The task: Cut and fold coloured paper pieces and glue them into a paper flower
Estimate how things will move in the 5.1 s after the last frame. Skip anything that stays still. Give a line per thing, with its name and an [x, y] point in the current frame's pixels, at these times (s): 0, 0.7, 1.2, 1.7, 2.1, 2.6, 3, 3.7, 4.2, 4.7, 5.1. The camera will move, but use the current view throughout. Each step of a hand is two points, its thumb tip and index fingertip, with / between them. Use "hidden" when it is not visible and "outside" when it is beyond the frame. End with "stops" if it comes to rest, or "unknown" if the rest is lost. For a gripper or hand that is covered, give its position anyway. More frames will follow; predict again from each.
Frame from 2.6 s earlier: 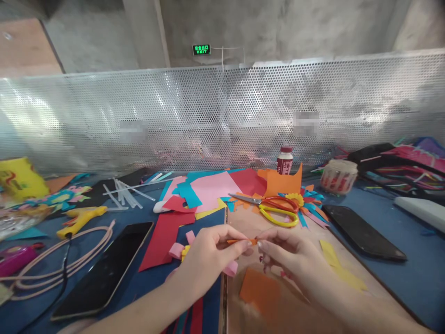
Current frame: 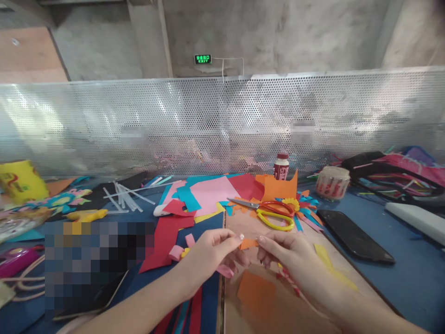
small folded orange paper piece: [248, 244] [248, 244] [251, 248] [250, 252] [251, 254] [245, 250] [246, 249] [246, 249] [248, 249] [248, 248] [247, 255]
left hand: [244, 235]/[247, 252] [252, 254]/[251, 243] [250, 247]/[248, 251] [248, 251]/[247, 255] [250, 251]/[247, 261] [246, 243]/[240, 262] [247, 242]/[242, 262] [246, 243]/[241, 264] [247, 246]/[241, 263] [248, 245]/[241, 264] [251, 249]/[246, 266]
right hand: [257, 235]/[259, 256] [258, 243]/[263, 261] [252, 254]/[248, 282] [256, 251]/[264, 270] [255, 250]/[264, 274] [254, 247]/[248, 258] [253, 248]/[247, 259] [255, 247]/[251, 264] [254, 249]/[250, 264] [253, 250]/[250, 266] [258, 252]/[253, 249]

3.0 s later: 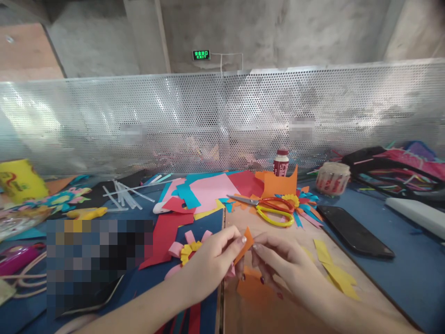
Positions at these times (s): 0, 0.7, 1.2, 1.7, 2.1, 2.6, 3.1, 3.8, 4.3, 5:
left hand: [245, 238]/[241, 258] [245, 239]/[240, 260] [246, 242]/[240, 259] [247, 241]/[241, 260] [250, 245]/[245, 262] [250, 248]/[246, 263] [248, 251]/[250, 257] [248, 255]/[250, 259] [249, 254]/[249, 259] [248, 253]/[245, 260]
right hand: [252, 244]/[246, 255] [254, 243]/[250, 260] [253, 244]/[249, 260] [252, 245]/[249, 262] [257, 248]/[252, 245] [258, 259]/[251, 261] [255, 254]/[248, 242] [252, 251]/[251, 253] [252, 251]/[250, 252] [251, 253]/[252, 261]

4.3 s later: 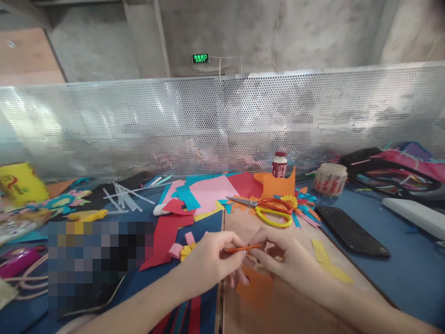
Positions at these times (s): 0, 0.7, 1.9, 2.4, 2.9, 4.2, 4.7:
left hand: [247, 254]/[248, 259] [246, 253]/[244, 260] [247, 244]/[241, 251] [249, 241]/[243, 251] [250, 248]/[249, 256] [247, 250]/[247, 254] [245, 250]/[247, 253]
right hand: [251, 251]/[249, 252] [250, 253]/[250, 261] [252, 246]/[247, 257] [261, 258]/[253, 256] [265, 263]/[255, 258] [256, 251]/[248, 251] [254, 249]/[247, 247]

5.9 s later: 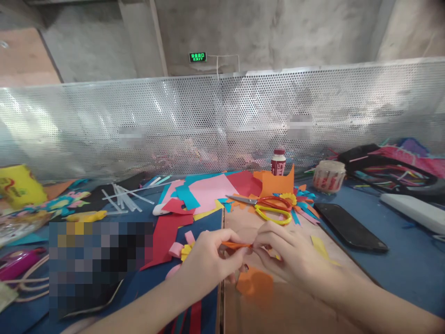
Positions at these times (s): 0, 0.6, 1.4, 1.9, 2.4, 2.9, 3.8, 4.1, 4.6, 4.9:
small folded orange paper piece: [236, 245] [237, 244] [236, 245] [235, 242] [235, 242] [238, 250] [243, 264] [244, 264] [237, 248] [235, 246]
left hand: [245, 250]/[247, 252] [245, 249]/[245, 251] [247, 251]/[247, 254] [245, 247]/[245, 250] [244, 248]/[246, 249] [248, 256]/[248, 258] [255, 273]/[252, 276] [255, 273]/[253, 277] [249, 257]/[246, 260] [250, 255]/[246, 257]
right hand: [261, 250]/[255, 251] [259, 247]/[254, 243] [258, 248]/[251, 250] [255, 247]/[254, 248] [255, 241]/[250, 242] [259, 250]/[256, 260] [272, 270]/[264, 277] [261, 269]/[262, 278] [254, 258]/[255, 261] [256, 254]/[260, 260]

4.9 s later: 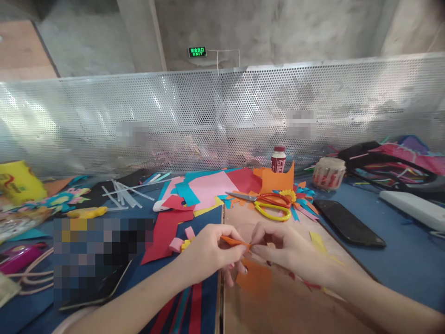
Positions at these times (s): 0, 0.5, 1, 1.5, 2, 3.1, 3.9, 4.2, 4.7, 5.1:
small folded orange paper piece: [235, 241] [234, 241] [232, 239] [232, 238] [234, 238] [243, 244] [249, 234] [246, 241] [245, 231] [243, 229]
left hand: [249, 250]/[246, 252] [249, 250]/[245, 252] [246, 243]/[244, 250] [246, 243]/[243, 250] [246, 241]/[245, 249] [246, 243]/[243, 251] [247, 237]/[244, 240] [251, 245]/[246, 245] [243, 232]/[244, 234] [242, 231]/[242, 229]
right hand: [255, 249]/[259, 255] [251, 249]/[257, 255] [249, 246]/[252, 251] [249, 245]/[249, 248] [253, 239]/[257, 248] [249, 243]/[254, 254] [251, 234]/[253, 244] [251, 233]/[250, 243] [250, 236]/[243, 231] [250, 231]/[241, 228]

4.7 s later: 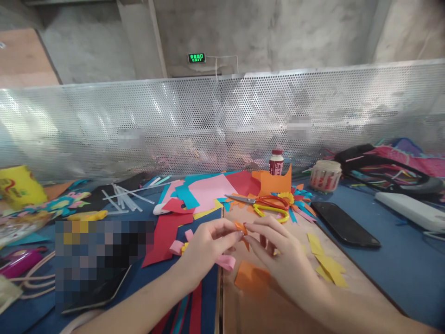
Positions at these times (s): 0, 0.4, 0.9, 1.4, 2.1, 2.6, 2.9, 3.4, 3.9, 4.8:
left hand: [242, 234]/[243, 236] [241, 233]/[241, 230] [241, 232]/[238, 231] [241, 233]/[244, 226] [241, 233]/[241, 230] [241, 232]/[241, 231] [242, 232]/[241, 232] [241, 233]/[243, 233] [241, 237]/[242, 238] [238, 243]/[243, 238]
right hand: [249, 237]/[242, 232] [248, 233]/[240, 230] [250, 233]/[245, 231] [250, 231]/[245, 233] [247, 233]/[244, 236] [248, 232]/[246, 238] [247, 233]/[246, 241] [247, 236]/[242, 233] [247, 234]/[242, 238] [245, 239]/[241, 243]

